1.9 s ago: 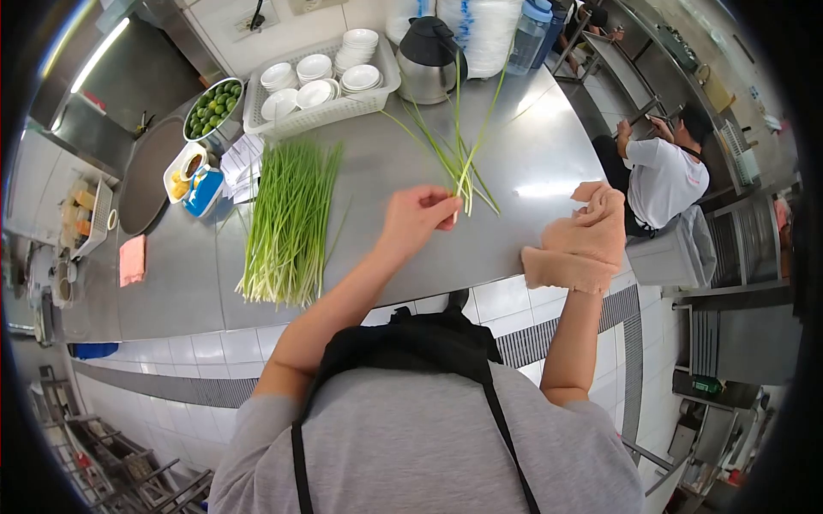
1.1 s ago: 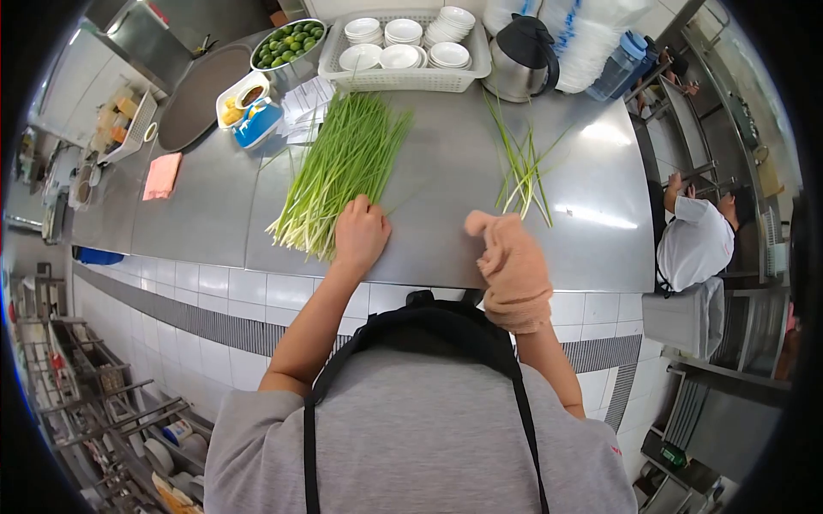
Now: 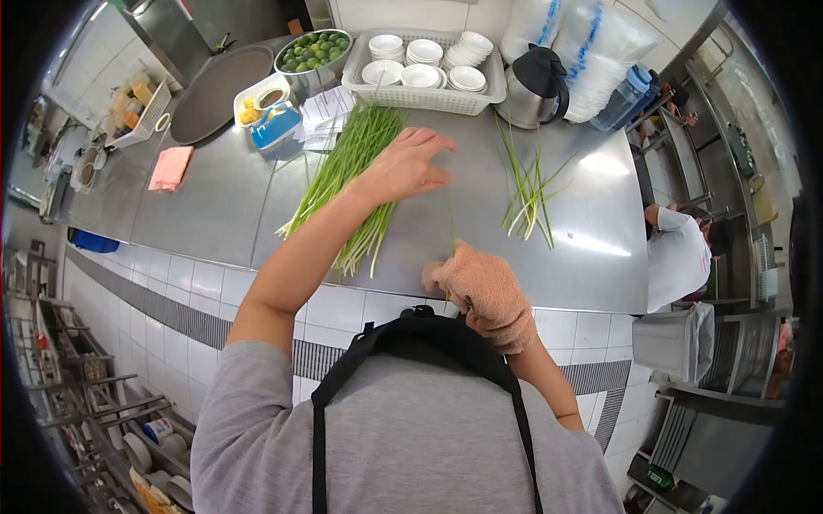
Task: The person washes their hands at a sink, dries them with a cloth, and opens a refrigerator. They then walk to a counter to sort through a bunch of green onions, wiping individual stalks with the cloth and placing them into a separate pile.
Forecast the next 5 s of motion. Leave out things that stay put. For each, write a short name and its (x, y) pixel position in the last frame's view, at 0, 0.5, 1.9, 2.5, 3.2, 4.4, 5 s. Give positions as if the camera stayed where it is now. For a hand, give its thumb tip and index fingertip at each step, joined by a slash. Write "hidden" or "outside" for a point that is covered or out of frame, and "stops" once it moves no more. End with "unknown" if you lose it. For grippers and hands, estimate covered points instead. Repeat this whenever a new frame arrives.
peach cloth towel: (486, 296) (487, 294) (482, 280) (575, 282) (528, 284) (523, 236) (505, 257)
handful of green onion stalks: hidden hidden hidden hidden hidden (446, 241) (385, 214)
left hand: (438, 185)/(448, 178) (435, 187)/(441, 179) (453, 255)/(448, 255) (471, 231)/(464, 229) (372, 223)/(362, 221) (371, 304)/(370, 303) (383, 251)/(373, 250)
right hand: (449, 293)/(444, 291) (451, 296)/(448, 291) (455, 254)/(456, 252) (548, 272)/(583, 240) (508, 255)/(511, 256) (506, 204)/(516, 196) (482, 238)/(491, 234)

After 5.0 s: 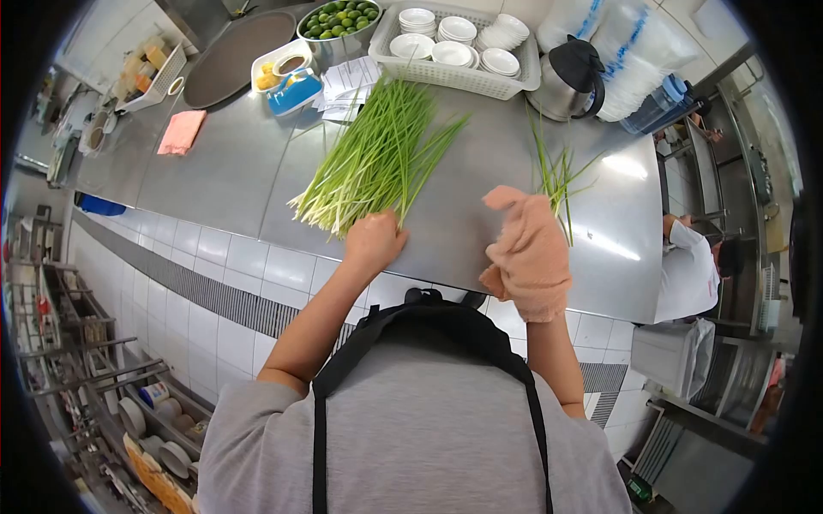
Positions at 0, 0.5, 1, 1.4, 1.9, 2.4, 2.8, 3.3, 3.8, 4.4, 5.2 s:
peach cloth towel: (530, 254) (475, 271) (518, 248) (553, 245) (495, 284) (475, 279) (487, 277) (464, 266) (531, 249) (520, 248) (495, 254)
handful of green onion stalks: (405, 193) (452, 201) (452, 246) (421, 257) (471, 207) (397, 217) (333, 182) (408, 209) (419, 240) (274, 175) (383, 149)
left hand: (400, 231)/(389, 229) (441, 238)/(443, 242) (399, 293)/(393, 292) (360, 304)/(361, 301) (461, 261)/(464, 260) (388, 189)/(408, 188) (344, 207)/(335, 211) (419, 231)/(422, 232) (404, 290)/(401, 287) (308, 201)/(307, 209) (398, 172)/(400, 180)
right hand: (507, 232)/(518, 228) (443, 248)/(442, 241) (502, 222)/(501, 207) (539, 222)/(547, 213) (463, 261)/(454, 247) (447, 279)/(439, 271) (458, 276)/(438, 272) (432, 244)/(419, 231) (525, 221)/(522, 202) (507, 227)/(510, 221) (472, 228)/(463, 223)

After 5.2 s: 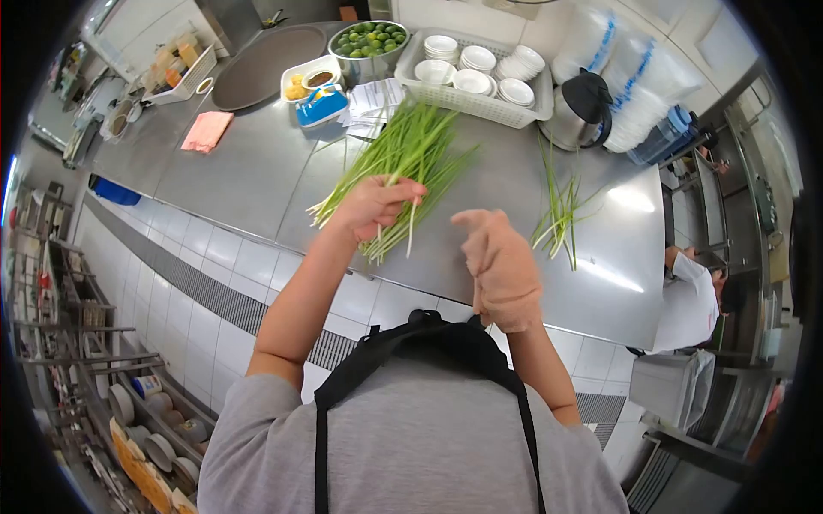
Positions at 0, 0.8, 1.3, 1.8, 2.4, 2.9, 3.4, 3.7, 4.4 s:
peach cloth towel: (502, 270) (549, 263) (504, 285) (525, 286) (469, 275) stops
handful of green onion stalks: (405, 164) (448, 217) (466, 170) (517, 156) (462, 137) (401, 133) (254, 160) (225, 217) (245, 191)
left hand: (417, 186)/(418, 194) (431, 271)/(427, 275) (481, 193)/(479, 198) (515, 192)/(511, 195) (477, 174)/(474, 174) (424, 165)/(424, 166) (281, 176)/(287, 176) (248, 217)/(252, 221) (271, 200)/(274, 204)
right hand: (483, 243)/(474, 237) (550, 224)/(555, 219) (476, 256)/(473, 262) (511, 271)/(508, 262) (484, 204)/(480, 205) (450, 198)/(445, 197) (399, 191)/(397, 195) (315, 170)/(319, 168) (314, 174)/(316, 168)

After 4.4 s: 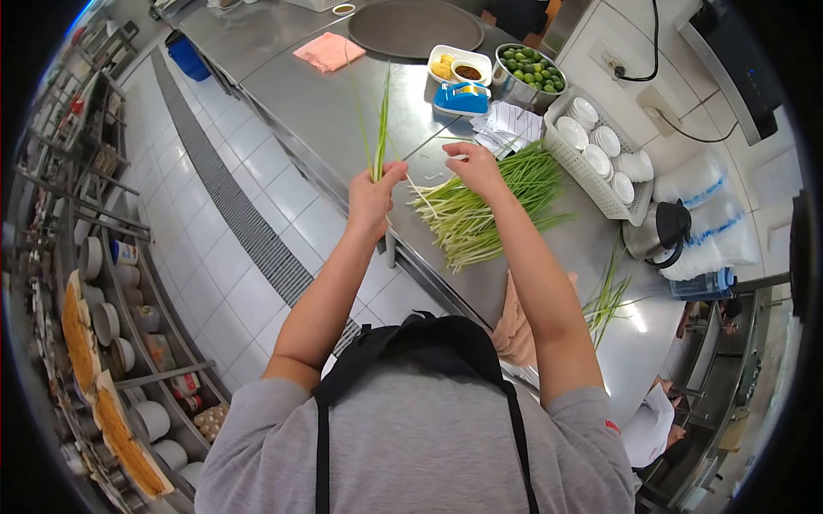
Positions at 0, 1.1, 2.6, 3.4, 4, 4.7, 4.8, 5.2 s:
handful of green onion stalks: (381, 139) (434, 143) (381, 170) (466, 173) (643, 286) (614, 301) stops
left hand: (405, 164)/(402, 168) (455, 176)/(453, 180) (401, 199)/(398, 203) (488, 202)/(488, 203) (633, 309)/(627, 314) (612, 318)/(612, 308) (610, 318)/(611, 308) (579, 259)/(579, 255)
right hand: (444, 161)/(444, 155) (502, 191)/(493, 193) (466, 146)/(448, 150) (487, 226)/(508, 196) (607, 379)/(628, 380) (603, 338)/(611, 314) (599, 335)/(605, 310) (614, 329)/(615, 322)

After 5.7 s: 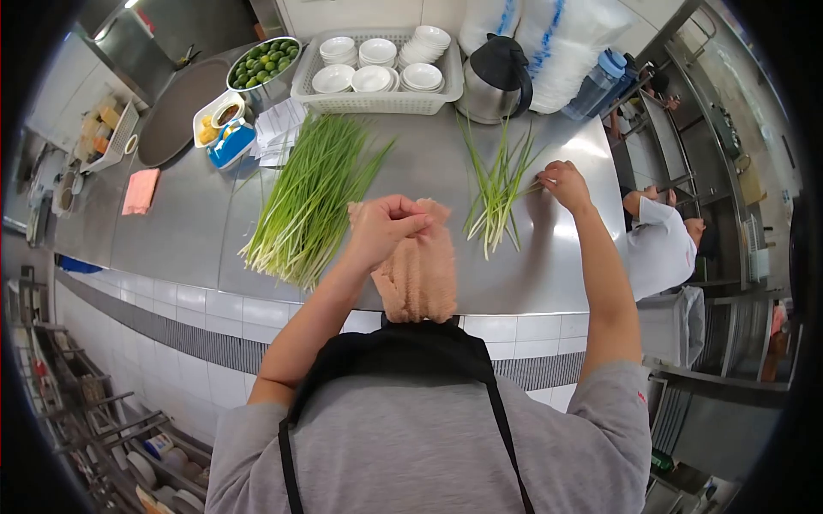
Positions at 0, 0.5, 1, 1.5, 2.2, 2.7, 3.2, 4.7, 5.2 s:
left hand: (427, 218)/(427, 218) (548, 190)/(544, 185) (551, 197)/(548, 196) (568, 216)/(563, 214) (539, 167)/(532, 165) (544, 150)/(536, 150) (549, 153)/(543, 152) (502, 139)/(498, 132) (507, 142)/(507, 135)
right hand: (546, 179)/(544, 174) (552, 183)/(554, 182) (560, 186)/(561, 184) (555, 137)/(554, 135) (537, 131)/(537, 129) (552, 134)/(553, 130) (557, 127)/(556, 124) (516, 152)/(514, 149) (518, 154)/(517, 151)

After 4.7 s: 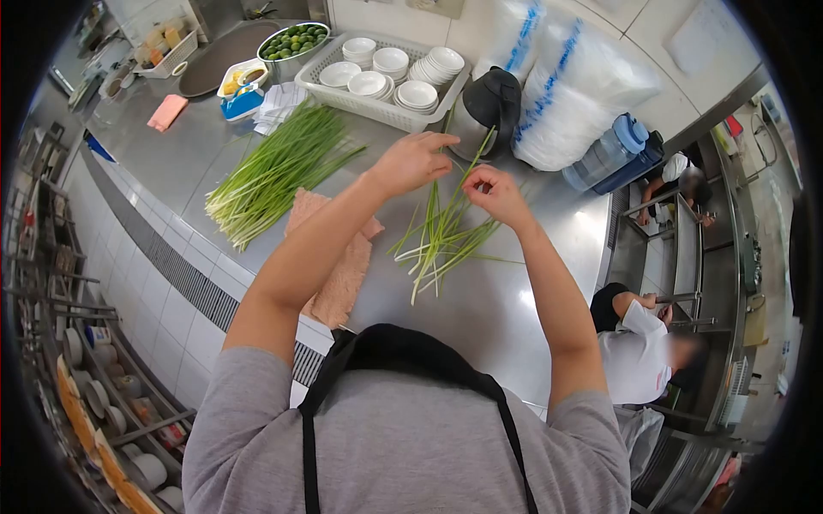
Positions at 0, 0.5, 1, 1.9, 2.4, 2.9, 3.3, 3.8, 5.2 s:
peach cloth towel: (339, 263) (339, 263) (339, 263) (339, 263) (339, 263) (339, 263) (339, 263) (331, 249) (318, 262)
left hand: (449, 171)/(449, 163) (452, 175)/(456, 169) (446, 174)/(444, 170) (288, 174)/(284, 174) (206, 154)/(205, 153) (198, 153)/(201, 150) (221, 166)/(222, 167) (239, 191)/(244, 178) (233, 195)/(233, 194)
right hand: (468, 192)/(468, 188) (471, 195)/(471, 192) (471, 195)/(471, 192) (455, 195)/(460, 195) (208, 150)/(214, 147) (216, 152)/(219, 152) (259, 176)/(266, 181) (308, 225)/(319, 225) (271, 233)/(291, 213)

